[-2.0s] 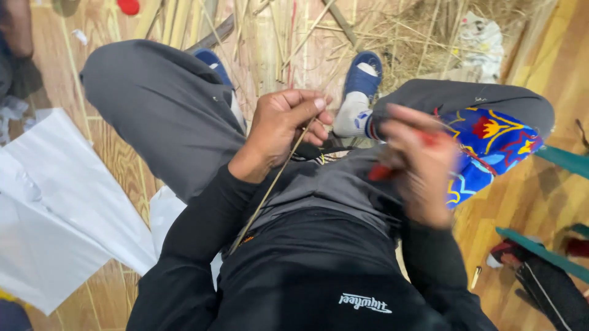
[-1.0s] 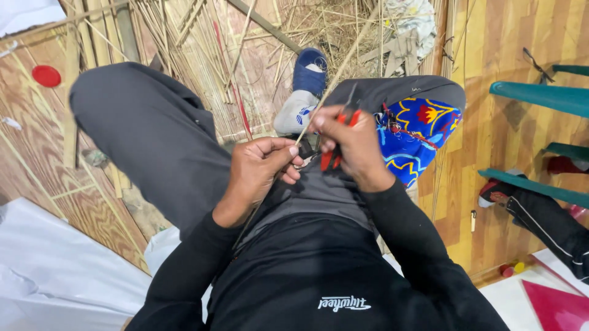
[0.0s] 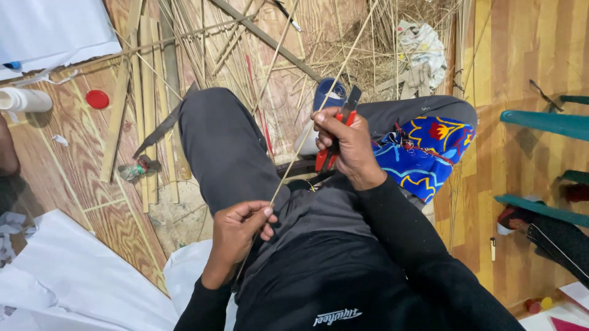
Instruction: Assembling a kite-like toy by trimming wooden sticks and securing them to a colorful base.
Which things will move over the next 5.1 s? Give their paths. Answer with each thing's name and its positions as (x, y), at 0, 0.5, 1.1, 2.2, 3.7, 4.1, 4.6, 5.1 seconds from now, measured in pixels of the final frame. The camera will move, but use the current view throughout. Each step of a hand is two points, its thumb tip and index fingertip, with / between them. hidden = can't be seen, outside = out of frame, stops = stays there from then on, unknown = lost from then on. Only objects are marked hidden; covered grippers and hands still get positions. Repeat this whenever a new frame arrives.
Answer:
thin bamboo stick: (303, 142) (299, 146) (300, 150) (301, 159) (291, 131) (249, 170) (238, 186) (235, 187)
red utility knife: (338, 129) (347, 114) (357, 114) (393, 103) (324, 111) (291, 125) (263, 162) (270, 164)
left hand: (269, 209)/(271, 203) (253, 216)/(256, 211) (261, 204)/(262, 197) (262, 200)/(263, 196) (270, 190)/(271, 183) (248, 183)/(251, 180) (237, 189)/(239, 184) (232, 198)/(237, 195)
right hand: (317, 116)/(317, 114) (329, 99)/(328, 97) (338, 99)/(339, 96) (382, 79)/(380, 78) (305, 98)/(306, 97) (272, 126)/(271, 117) (250, 158)/(231, 147) (255, 173)/(228, 159)

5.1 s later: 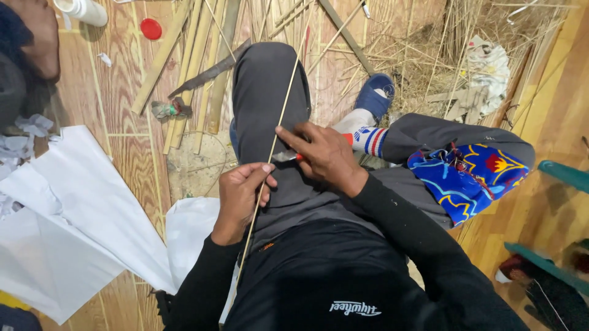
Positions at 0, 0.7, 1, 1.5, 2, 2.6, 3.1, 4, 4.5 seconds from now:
thin bamboo stick: (271, 158) (269, 150) (269, 147) (266, 149) (268, 148) (261, 169) (256, 194) (268, 144) (268, 142)
red utility knife: (315, 147) (307, 140) (306, 138) (307, 129) (302, 139) (307, 117) (314, 102) (304, 139) (307, 125)
left hand: (265, 167)/(269, 166) (267, 152)/(270, 151) (267, 149)/(271, 147) (262, 162)/(266, 159) (264, 162)/(268, 158) (257, 182)/(262, 178) (250, 217)/(257, 216) (263, 156)/(268, 154) (264, 158)/(268, 155)
right hand: (296, 151)/(278, 129) (283, 150)/(275, 135) (283, 145)/(276, 130) (282, 134)/(276, 119) (276, 145)/(269, 130) (283, 121)/(277, 106) (290, 105)/(288, 88) (282, 148)/(272, 137) (286, 132)/(277, 121)

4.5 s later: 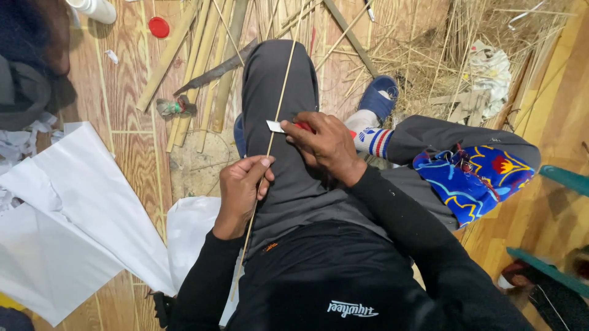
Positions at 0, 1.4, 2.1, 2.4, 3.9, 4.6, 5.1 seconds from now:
thin bamboo stick: (271, 145) (244, 228) (255, 153) (267, 147) (272, 154) (289, 159) (279, 154)
red utility knife: (310, 130) (310, 99) (329, 107) (332, 123) (308, 142) (331, 123) (324, 121)
left hand: (266, 161)/(270, 158) (239, 241)/(246, 237) (254, 156)/(256, 149) (268, 148)/(266, 144) (272, 157)/(273, 155) (282, 167)/(286, 163) (277, 157)/(279, 155)
right hand: (289, 135)/(280, 124) (292, 105)/(285, 90) (314, 104)/(312, 90) (316, 119)/(315, 105) (293, 138)/(293, 122) (310, 109)/(311, 105) (302, 118)/(303, 111)

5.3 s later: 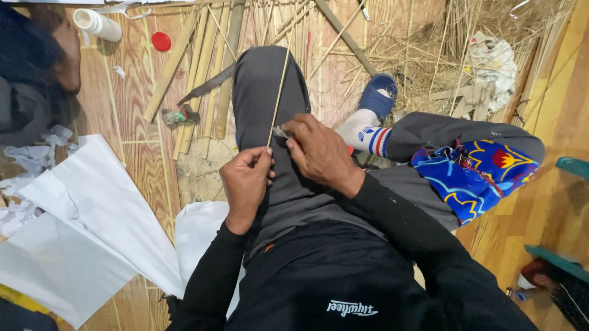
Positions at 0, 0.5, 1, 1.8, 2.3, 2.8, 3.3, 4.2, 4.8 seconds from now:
thin bamboo stick: (269, 149) (265, 150) (264, 152) (260, 177) (263, 157) (259, 185) (250, 212) (240, 245) (281, 155)
red utility knife: (310, 141) (302, 143) (303, 143) (307, 122) (299, 149) (299, 142) (301, 135) (321, 110) (310, 141)
left hand: (268, 152)/(269, 150) (264, 153)/(266, 151) (262, 158)/(264, 158) (258, 184)/(259, 181) (262, 167)/(262, 164) (258, 190)/(258, 187) (246, 229)/(244, 223) (238, 251)/(236, 245) (279, 166)/(280, 162)
right hand: (287, 139)/(284, 123) (279, 148)/(268, 137) (281, 147)/(269, 138) (285, 124)/(277, 115) (278, 156)/(265, 148) (277, 146)/(266, 137) (283, 141)/(272, 128) (308, 106)/(305, 90) (283, 148)/(286, 143)

